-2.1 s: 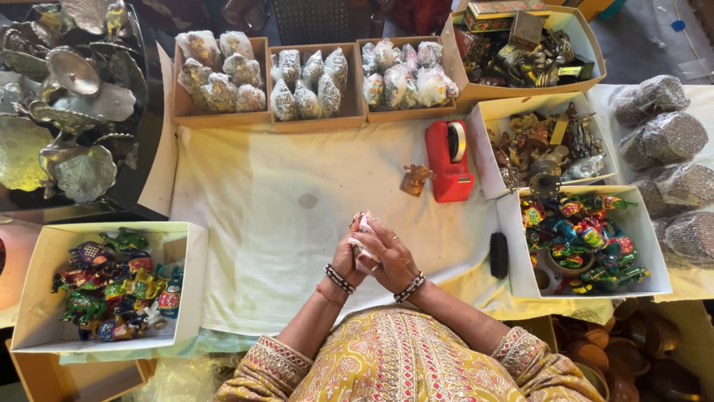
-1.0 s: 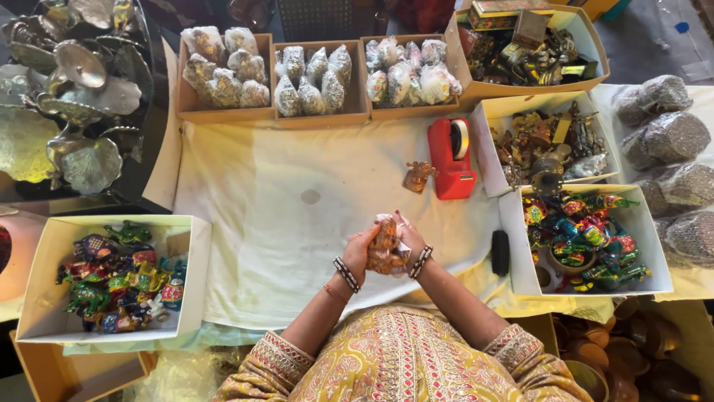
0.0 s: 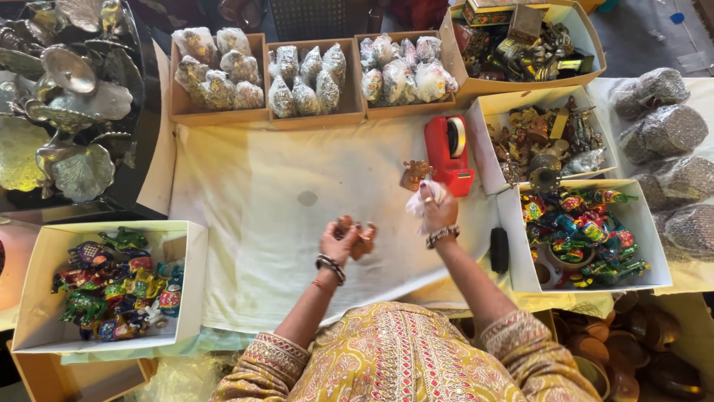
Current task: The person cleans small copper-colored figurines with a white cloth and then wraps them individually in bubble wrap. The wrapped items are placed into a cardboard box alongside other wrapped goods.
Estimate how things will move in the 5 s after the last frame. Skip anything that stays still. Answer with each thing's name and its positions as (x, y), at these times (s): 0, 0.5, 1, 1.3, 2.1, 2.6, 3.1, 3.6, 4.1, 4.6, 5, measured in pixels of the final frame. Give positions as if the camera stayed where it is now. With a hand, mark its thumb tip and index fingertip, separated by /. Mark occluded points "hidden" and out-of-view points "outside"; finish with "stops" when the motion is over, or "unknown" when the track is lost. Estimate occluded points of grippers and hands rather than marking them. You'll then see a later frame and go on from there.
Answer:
copper figurine with rounded base: (357, 238) (316, 227) stops
copper figurine with square base: (415, 175) (406, 183) (377, 215) (376, 233) (364, 222) (371, 234) (366, 239) (365, 241) (371, 237) (370, 236) (383, 245)
white cleaning cloth: (425, 199) (417, 175) (408, 190) (378, 216) (386, 230) (405, 240) (372, 227) (372, 233) (382, 243) (389, 219) (395, 219)
left hand: (356, 227)/(348, 226) (312, 220)/(301, 211) (365, 223)/(373, 212) (364, 222)/(379, 226) (352, 226)/(361, 217) (374, 261)/(364, 228) (370, 264)/(360, 235) (368, 265)/(355, 225) (370, 265)/(363, 230) (366, 241)/(363, 232) (382, 240)/(385, 237)
right hand: (425, 185)/(426, 187) (411, 175)/(416, 166) (399, 184)/(400, 182) (376, 216)/(371, 208) (397, 238)/(382, 231) (414, 247)/(403, 234) (373, 240)/(367, 223) (377, 247)/(366, 234) (392, 252)/(379, 244) (398, 234)/(390, 218) (391, 215)/(390, 212)

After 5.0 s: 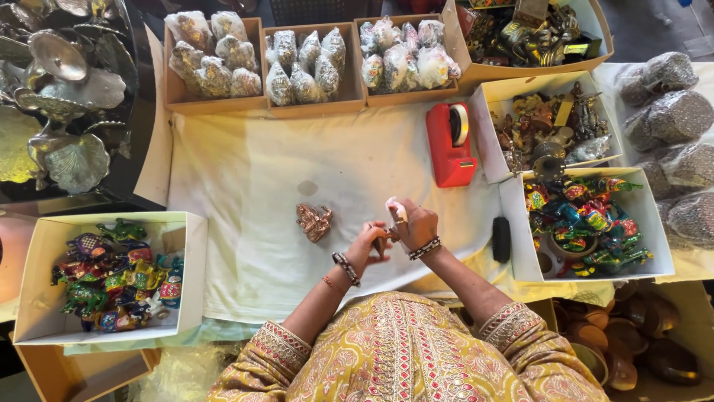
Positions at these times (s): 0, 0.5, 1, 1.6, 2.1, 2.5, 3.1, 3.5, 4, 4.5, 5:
copper figurine with square base: (384, 237) (386, 217) (384, 220) (373, 211) (382, 231) (387, 235) (385, 210) (388, 209) (381, 234) (382, 217) (379, 225)
white cleaning cloth: (396, 210) (421, 192) (401, 193) (393, 223) (388, 210) (405, 206) (410, 213) (415, 210) (392, 208) (405, 220) (400, 224)
left hand: (383, 231)/(386, 228) (371, 212)/(368, 217) (375, 223)/(366, 222) (358, 212)/(353, 214) (366, 223)/(360, 221) (379, 233)/(372, 228) (386, 227)/(370, 217) (384, 233)/(381, 229) (386, 246)/(383, 236) (382, 238)/(373, 228) (372, 243)/(367, 234)
right hand: (392, 206)/(391, 203) (431, 174)/(425, 183) (401, 185)/(399, 184) (390, 221)/(387, 213) (385, 213)/(394, 198) (399, 200)/(398, 216) (406, 201)/(403, 201) (419, 190)/(412, 195) (390, 217)/(396, 198) (409, 201)/(399, 211) (403, 231)/(401, 225)

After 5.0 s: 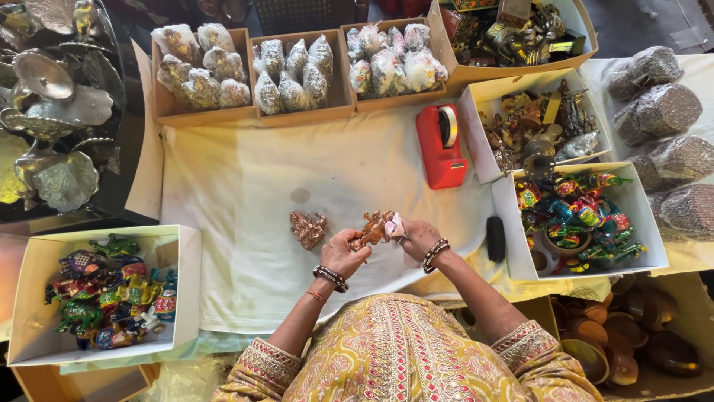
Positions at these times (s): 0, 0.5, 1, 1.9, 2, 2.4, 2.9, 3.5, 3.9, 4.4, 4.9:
copper figurine with rounded base: (307, 229) (307, 229) (307, 229) (308, 224) (313, 224) (325, 220) (335, 201) (343, 202) stops
copper figurine with square base: (373, 229) (375, 244) (383, 225) (386, 210) (390, 203) stops
white cleaning cloth: (394, 227) (379, 229) (420, 204) (401, 210) (408, 211) (414, 243) (411, 243) (410, 239) (437, 221) (433, 212) (433, 212)
left hand: (366, 247)/(361, 238) (382, 257)/(380, 248) (376, 246)/(371, 235) (321, 228)/(291, 219) (325, 228)/(298, 218) (331, 229)/(304, 209) (345, 215)/(323, 190) (342, 236)/(315, 207) (337, 245)/(320, 222) stops
right hand: (397, 234)/(395, 228) (379, 235)/(383, 220) (419, 188)/(413, 196) (401, 216)/(405, 202) (404, 216)/(408, 198) (411, 254)/(418, 224) (410, 252)/(413, 226) (409, 251)/(412, 225) (437, 233)/(440, 213) stops

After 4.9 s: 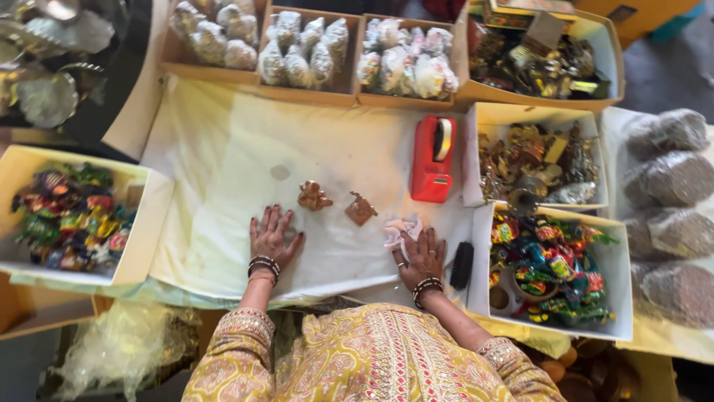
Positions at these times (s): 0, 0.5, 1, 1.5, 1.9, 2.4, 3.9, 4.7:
clear bubble wrap piece: hidden hidden hidden hidden hidden hidden (155, 303) (224, 265)
left hand: (301, 235)/(289, 210) (303, 235)/(291, 211) (304, 259)/(296, 236) (256, 290)/(247, 270) (179, 326)/(164, 325) (182, 362)/(171, 378) (159, 339)/(149, 334) (118, 315)/(121, 303)
right hand: (395, 252)/(405, 232) (398, 251)/(407, 232) (408, 245)/(419, 227) (409, 237)/(418, 215) (417, 235)/(429, 218) (431, 216)/(440, 200) (189, 291)/(189, 287) (247, 253)/(236, 246)

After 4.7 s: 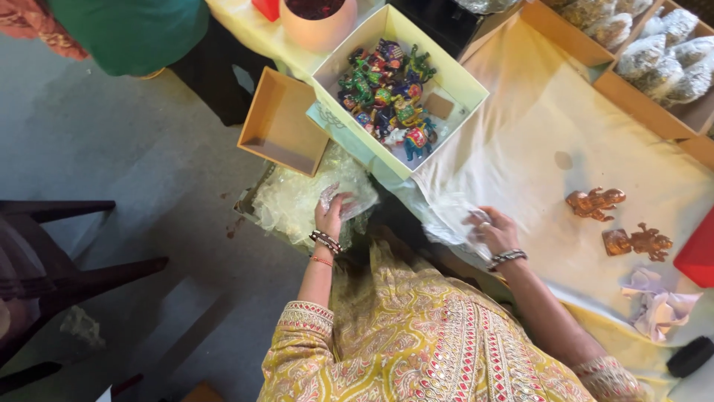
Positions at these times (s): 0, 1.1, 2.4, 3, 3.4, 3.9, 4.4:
clear bubble wrap piece: (446, 219) (409, 236) hidden hidden hidden hidden hidden
small bubble wrap piece: hidden hidden hidden hidden hidden (322, 187) (402, 221)
left hand: (337, 195)/(339, 185) (390, 222)/(392, 206) (347, 194)/(337, 186) (379, 184)/(363, 170) (376, 222)/(359, 201) (318, 200)/(311, 193) (443, 261)/(444, 259)
right hand: (478, 225)/(472, 211) (432, 235)/(423, 222) (483, 230)/(484, 225) (481, 229)/(481, 224) (479, 227)/(479, 222) (478, 226)/(477, 222) (438, 216)/(428, 215)

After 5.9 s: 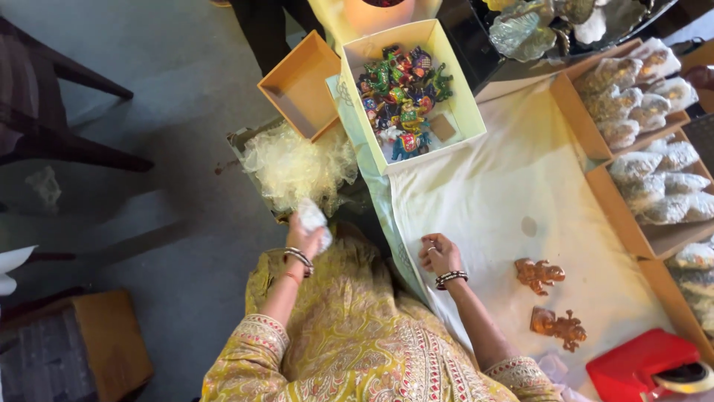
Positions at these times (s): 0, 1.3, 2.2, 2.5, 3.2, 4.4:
large bubble wrap sheet: hidden hidden (324, 182) (343, 188) (371, 240) (448, 289)
left hand: (322, 228)/(302, 212) (354, 163)/(341, 153) (333, 245)/(344, 219) (321, 219)/(315, 183) (298, 191)/(296, 170) (297, 147)/(275, 121)
right hand: (425, 240)/(423, 240) (438, 256)/(435, 259) (346, 216)/(353, 208) (359, 207)/(355, 204) (415, 257)/(414, 251) (479, 315)/(476, 308)

